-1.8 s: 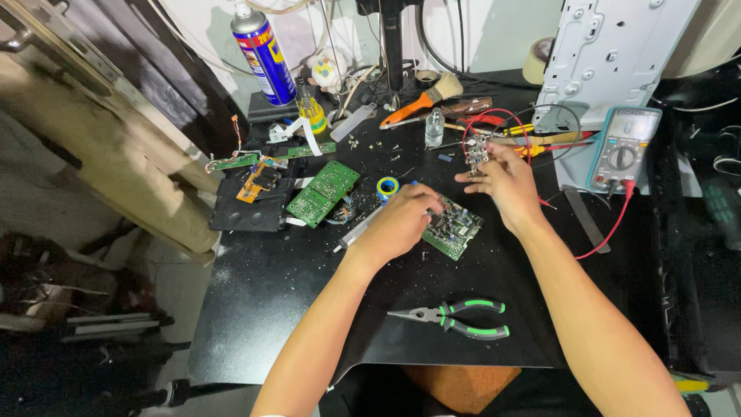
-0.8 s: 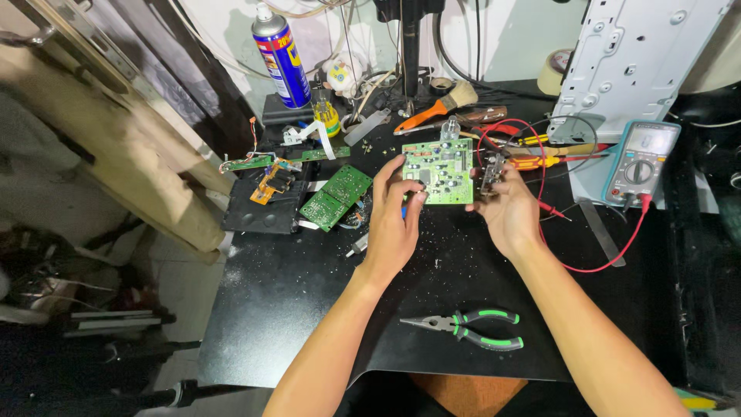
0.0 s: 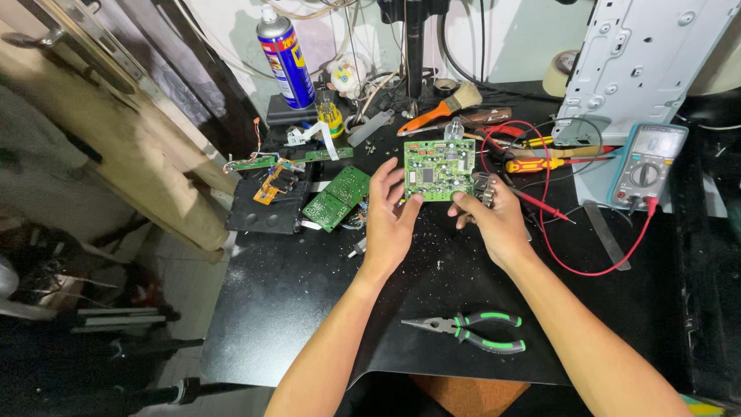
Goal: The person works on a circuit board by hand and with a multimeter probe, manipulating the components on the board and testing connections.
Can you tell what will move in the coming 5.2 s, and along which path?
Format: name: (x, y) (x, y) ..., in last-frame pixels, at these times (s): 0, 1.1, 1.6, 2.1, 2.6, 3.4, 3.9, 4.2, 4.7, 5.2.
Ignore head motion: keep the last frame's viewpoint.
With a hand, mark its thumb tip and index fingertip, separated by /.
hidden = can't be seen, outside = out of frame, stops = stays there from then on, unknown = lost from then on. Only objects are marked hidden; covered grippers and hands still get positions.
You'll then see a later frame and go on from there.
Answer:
RCA jack connector block: (483, 190) (487, 186) (490, 186) (489, 185) (479, 193) (471, 201) (463, 205) stops
square green circuit board with chips and capacitors: (439, 170) (440, 169) (446, 172) (434, 172) (424, 164) (436, 163) (443, 169) stops
left hand: (419, 195)/(397, 161) (419, 195)/(410, 172) (433, 204)/(419, 176) (415, 188)/(411, 178) (404, 182)/(399, 172) (413, 189)/(411, 173) stops
right hand: (459, 195)/(464, 187) (463, 187)/(468, 177) (466, 185)/(471, 177) (463, 188)/(471, 180) (463, 195)/(480, 178) (466, 201)/(474, 176) (490, 186)/(481, 167) (481, 185)/(482, 167) (477, 187)/(480, 170) (474, 190)/(478, 170)

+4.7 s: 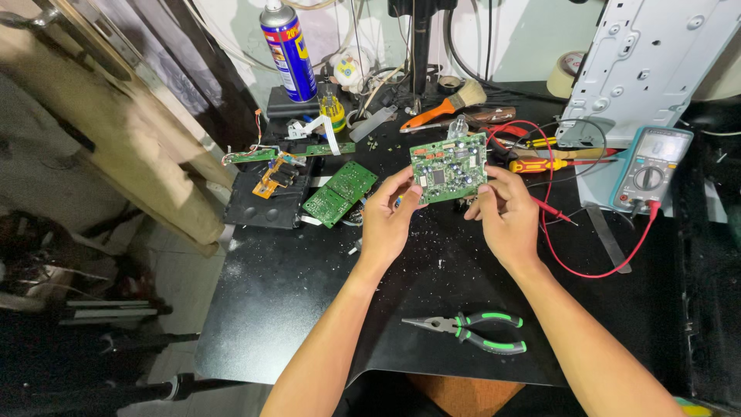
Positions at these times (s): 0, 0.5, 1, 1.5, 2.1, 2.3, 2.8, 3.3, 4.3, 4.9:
square green circuit board with chips and capacitors: (449, 168) (449, 169) (447, 170) (447, 172) (456, 179) (465, 176) (475, 176) (460, 187) (450, 194) (449, 206)
blue and silver desoldering pump: (365, 239) (365, 239) (365, 239) (365, 239) (365, 239) (365, 239) (396, 214) (379, 219) hidden (361, 238)
left hand: (417, 189)/(417, 169) (416, 188)/(416, 169) (415, 188)/(416, 170) (416, 188)/(416, 170) (417, 192)/(410, 172) (423, 198)/(416, 178) (420, 197)/(416, 184) (414, 196)/(409, 183) (426, 214)/(419, 192) (423, 221)/(421, 203)
right hand: (482, 187)/(485, 169) (478, 189)/(483, 170) (478, 190)/(485, 171) (476, 190)/(480, 171) (479, 188)/(473, 189) (490, 186)/(481, 185) (501, 183)/(495, 183) (486, 191)/(483, 192) (465, 201)/(483, 166) (467, 212)/(480, 184)

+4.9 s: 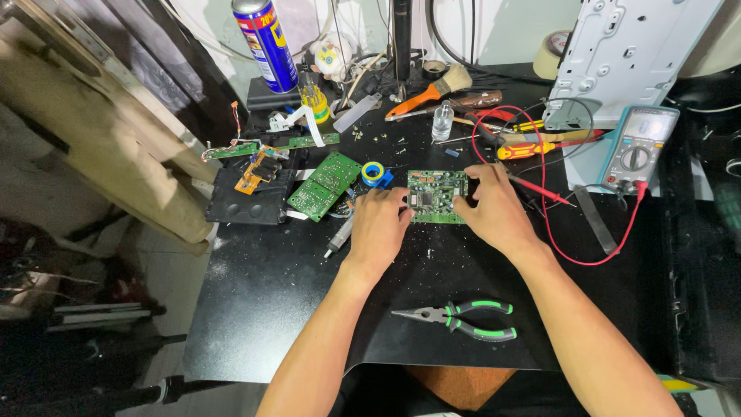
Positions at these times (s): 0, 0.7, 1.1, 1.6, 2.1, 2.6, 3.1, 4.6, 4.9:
green-handled needle-nose pliers: (454, 317) (454, 317) (454, 317) (454, 317) (454, 317) (454, 317) hidden (515, 283) (546, 259)
left hand: (411, 212)/(408, 194) (413, 218)/(409, 199) (409, 216)/(408, 196) (412, 212)/(410, 199) (412, 213)/(412, 195) (446, 213)/(445, 206) (542, 341)/(537, 312) (380, 190)/(378, 177) (377, 192)/(374, 179)
right hand: (455, 202)/(468, 173) (456, 207)/(464, 181) (448, 213)/(455, 184) (447, 211)/(453, 179) (446, 210)/(450, 186) (461, 180)/(472, 180) (530, 219)/(535, 228) (476, 276)/(475, 264) (508, 251)/(505, 240)

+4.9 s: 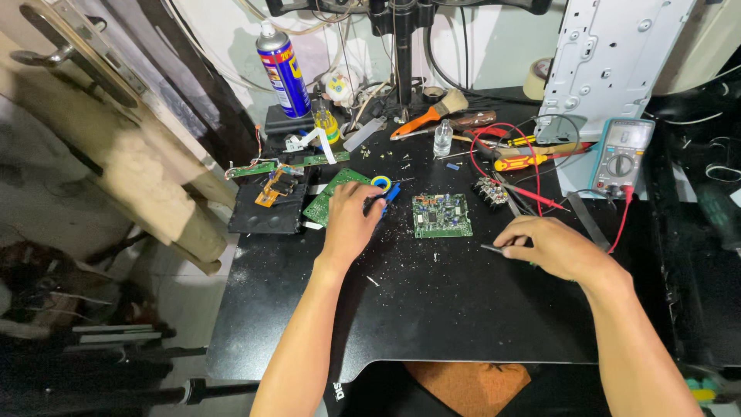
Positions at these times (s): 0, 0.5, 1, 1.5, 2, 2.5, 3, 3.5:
RCA jack connector block: (490, 193) (490, 193) (484, 189) (485, 189) (448, 192) (434, 199) stops
green-handled needle-nose pliers: (537, 257) (562, 242) stops
left hand: (382, 204)/(379, 192) (387, 218)/(386, 201) (387, 220)/(383, 202) (390, 219)/(386, 199) (422, 215)/(411, 184) stops
right hand: (505, 256)/(501, 246) (529, 232)/(513, 222) (483, 188)/(488, 180) (480, 204)/(486, 176) (451, 208)/(456, 184) (441, 215)/(450, 189) stops

